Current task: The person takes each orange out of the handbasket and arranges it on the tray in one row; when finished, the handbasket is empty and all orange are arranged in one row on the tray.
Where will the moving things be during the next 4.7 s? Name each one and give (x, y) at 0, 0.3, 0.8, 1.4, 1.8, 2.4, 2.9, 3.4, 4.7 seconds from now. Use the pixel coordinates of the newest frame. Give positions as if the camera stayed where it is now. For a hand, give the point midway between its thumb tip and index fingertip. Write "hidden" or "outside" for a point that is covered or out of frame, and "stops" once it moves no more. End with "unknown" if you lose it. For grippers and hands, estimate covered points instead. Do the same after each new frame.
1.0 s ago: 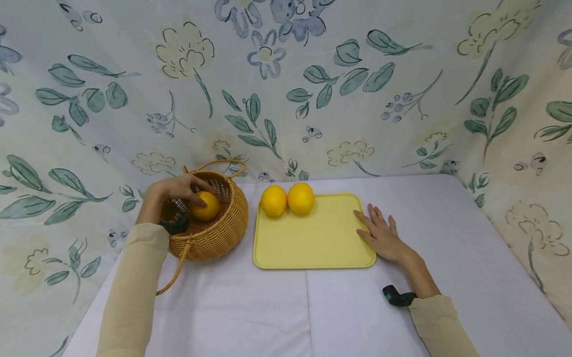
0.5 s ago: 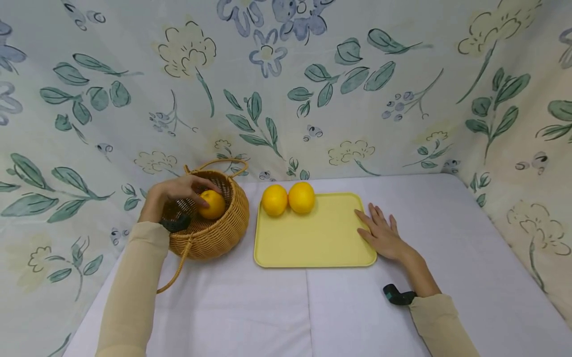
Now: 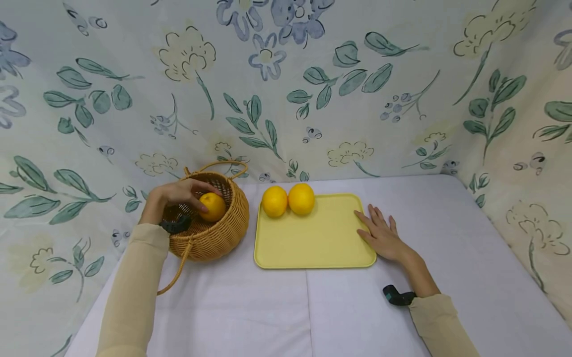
orange: (212, 206) (212, 206) (203, 188) (251, 170) (306, 197) (332, 210) (335, 210) (334, 207) (330, 201)
left hand: (219, 202) (219, 200) (209, 178) (255, 164) (318, 189) (346, 205) (349, 204) (348, 198) (341, 196)

